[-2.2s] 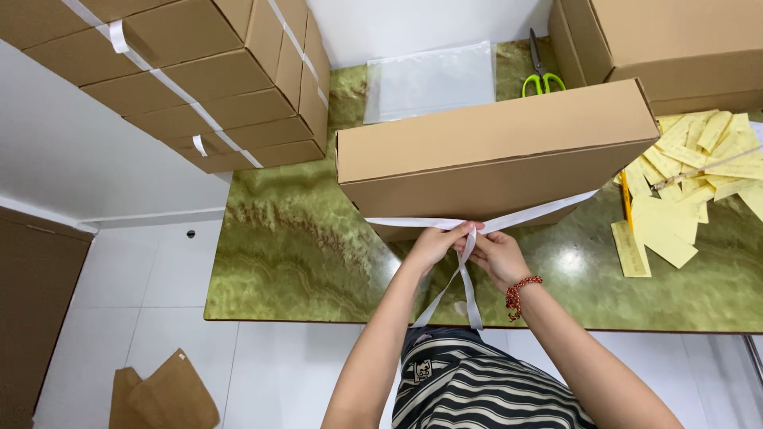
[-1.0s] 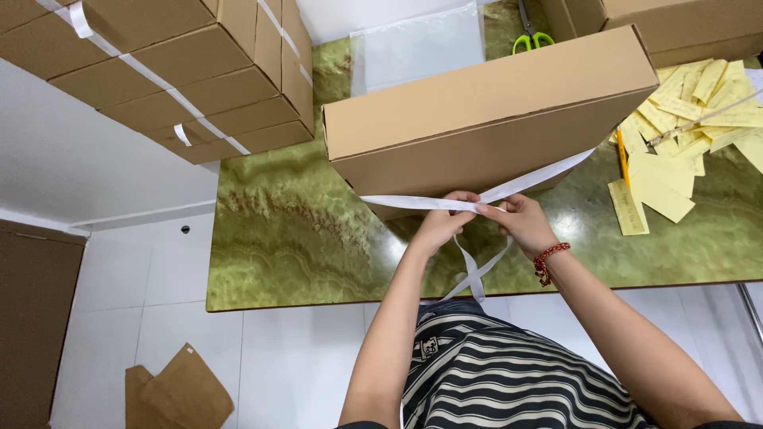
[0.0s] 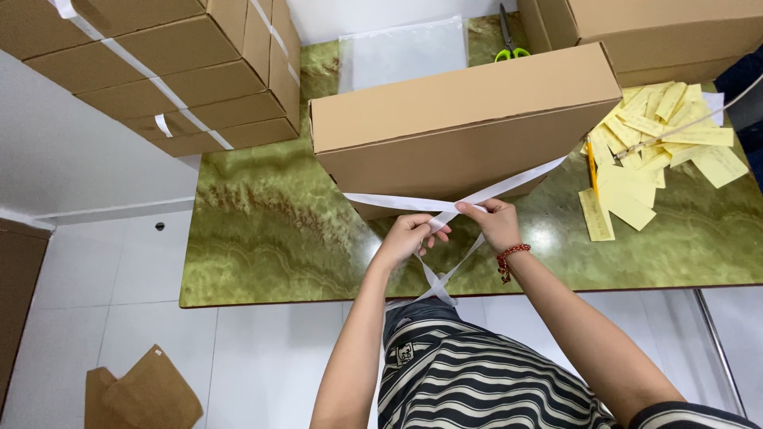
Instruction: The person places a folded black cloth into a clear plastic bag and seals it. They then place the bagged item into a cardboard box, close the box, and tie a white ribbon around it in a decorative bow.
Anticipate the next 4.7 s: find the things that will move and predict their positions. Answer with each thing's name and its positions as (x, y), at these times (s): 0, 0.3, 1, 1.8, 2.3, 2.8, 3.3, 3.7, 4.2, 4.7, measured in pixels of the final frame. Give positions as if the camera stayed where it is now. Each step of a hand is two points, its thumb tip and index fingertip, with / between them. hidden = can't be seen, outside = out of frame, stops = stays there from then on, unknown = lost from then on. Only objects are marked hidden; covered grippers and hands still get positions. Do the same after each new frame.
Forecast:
flat brown cardboard box: (463, 133) (463, 133) (463, 133) (463, 133) (463, 133) (463, 133) (467, 118) (465, 123) (457, 89) (438, 110)
white ribbon: (453, 210) (449, 201) (449, 197) (468, 184) (457, 179) (453, 171) (453, 171) (452, 172) (447, 135) (407, 151)
left hand: (428, 232)/(448, 231) (409, 188)/(442, 192) outside/(442, 7) (481, 158)/(468, 167) (464, 97)/(447, 106) (456, 89)/(437, 91) (455, 84)/(454, 58) (478, 134)/(453, 68) (447, 50)/outside (378, 56)/(367, 36)
right hand: (456, 207)/(466, 204) (456, 203)/(466, 207) (454, 200)/(461, 207) (467, 189)/(467, 197) (452, 195)/(450, 198) (448, 188)/(447, 191) (442, 189)/(445, 194) (439, 194)/(443, 198) (443, 200)/(444, 204) (462, 188)/(463, 202)

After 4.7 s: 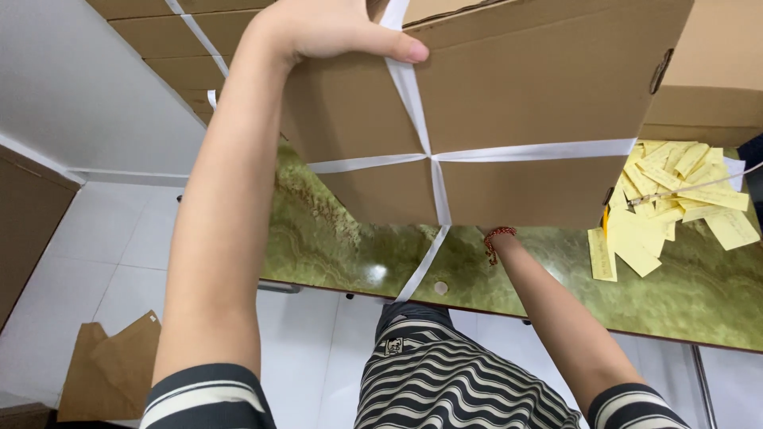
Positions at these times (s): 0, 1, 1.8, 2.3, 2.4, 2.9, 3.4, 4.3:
flat brown cardboard box: (467, 113) (463, 220) (487, 201) (493, 195) stops
white ribbon: (432, 157) (462, 179) (486, 187) (489, 188) (490, 187) (491, 186) (493, 194) (493, 184)
left hand: (425, 56)/(417, 41) (421, 239)/(463, 179) (476, 260)/(493, 252) (477, 258)/(476, 236) (472, 245)/(478, 228) (479, 242)/(493, 229) (483, 241)/(495, 227) (482, 224)/(492, 212)
right hand: (476, 207)/(475, 221) (519, 124)/(502, 120) (493, 198)/(490, 191) (492, 247)/(490, 248) (495, 256)/(493, 255) (490, 294)/(481, 291) (485, 178)/(492, 170) (494, 109)/(487, 121)

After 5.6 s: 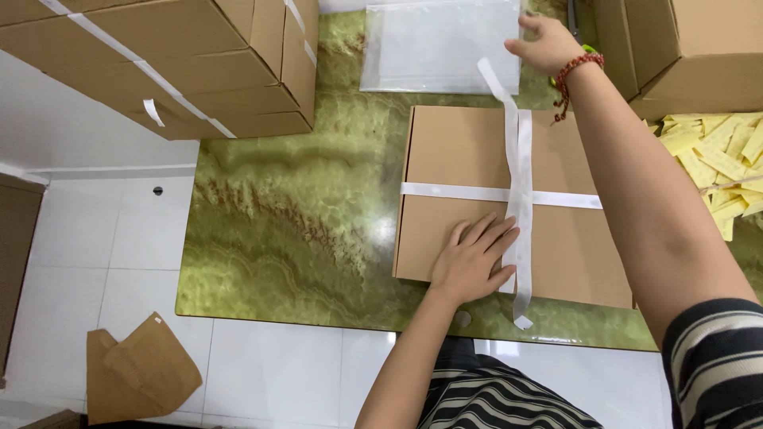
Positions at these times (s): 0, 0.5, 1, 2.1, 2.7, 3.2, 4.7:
white ribbon: (520, 197) (520, 197) (520, 196) (525, 223) (537, 246) (520, 230) (503, 207)
left hand: (513, 265)/(516, 230) (516, 263)/(517, 223) (517, 262)/(518, 224) (519, 273)/(516, 236) (517, 277)/(516, 239) (517, 278)/(514, 240) (492, 248)/(487, 221)
right hand: (506, 43)/(521, 18) (536, 140)/(536, 108) (526, 112)/(520, 108) (542, 163)/(533, 148) (529, 271)/(521, 276) (506, 339)/(506, 339) (545, 261)/(551, 257)

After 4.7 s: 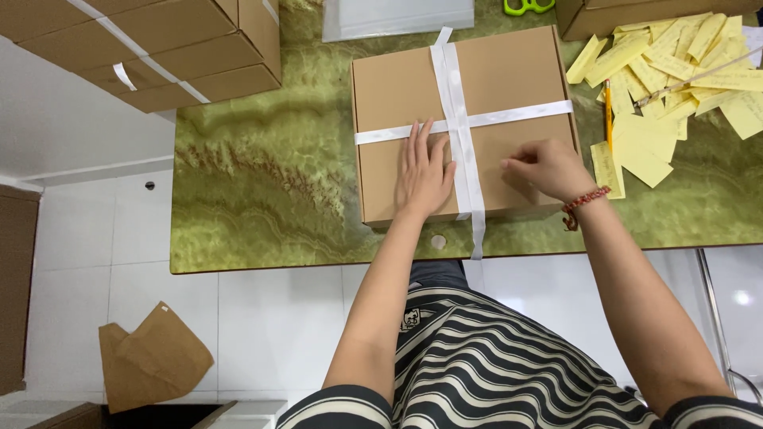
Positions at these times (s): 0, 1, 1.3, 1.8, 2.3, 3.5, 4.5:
left hand: (453, 164)/(446, 139) (454, 153)/(444, 154) (460, 140)/(453, 146) (492, 60)/(487, 58) (446, 82)/(442, 76) (472, 143)/(470, 140) (459, 179)/(457, 156)
right hand: (500, 166)/(508, 165) (464, 174)/(476, 166) (471, 163)/(473, 158) (476, 172)/(475, 169) (479, 47)/(479, 52) (479, 153)/(468, 134) (482, 234)/(478, 244)

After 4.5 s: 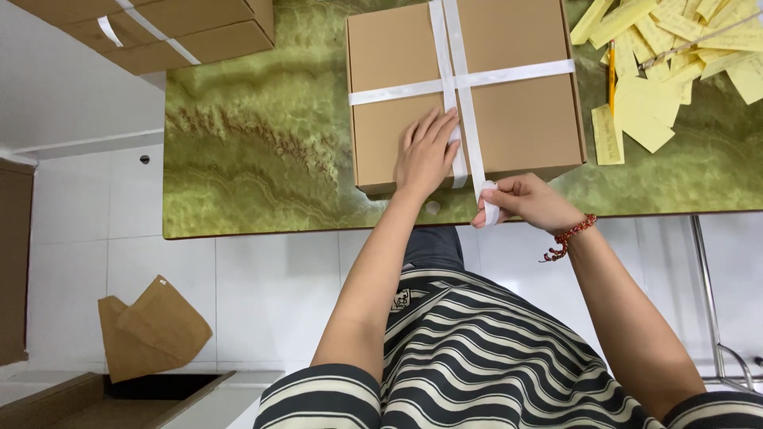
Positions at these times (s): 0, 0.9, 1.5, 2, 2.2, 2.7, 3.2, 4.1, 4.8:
left hand: (457, 141)/(457, 118) (453, 125)/(441, 90) (450, 124)/(430, 115) (444, 98)/(431, 100) (452, 115)/(438, 112) (419, 118)/(420, 124) (421, 115)/(424, 116) (464, 16)/(462, 17) outside
right hand: (479, 194)/(476, 206) (487, 146)/(482, 154) (458, 96)/(450, 101) (465, 139)/(455, 147) (463, 98)/(457, 89) (478, 105)/(466, 116) (472, 112)/(463, 123) (458, 46)/(463, 62) (445, 32)/(454, 43)

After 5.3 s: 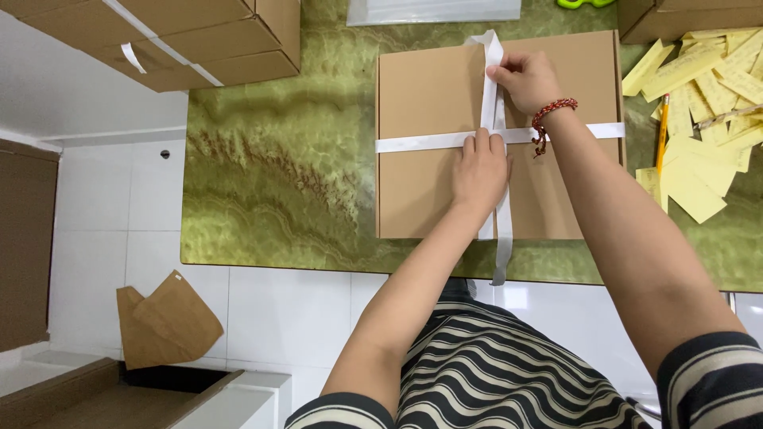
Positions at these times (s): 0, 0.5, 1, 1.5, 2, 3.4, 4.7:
white ribbon: (494, 131) (494, 126) (497, 127) (498, 129) (499, 127) (504, 181) (502, 183)
left hand: (508, 158)/(494, 146) (495, 147)/(498, 142) (515, 146)/(509, 150) (511, 148)/(492, 139) (516, 139)/(517, 156) (474, 192)/(511, 184) (473, 193)/(509, 185)
right hand: (490, 69)/(494, 81) (489, 64)/(499, 80) (492, 60)/(490, 70) (494, 59)/(493, 68) (497, 54)/(493, 66) (588, 142)/(582, 148) (527, 197)/(536, 189)

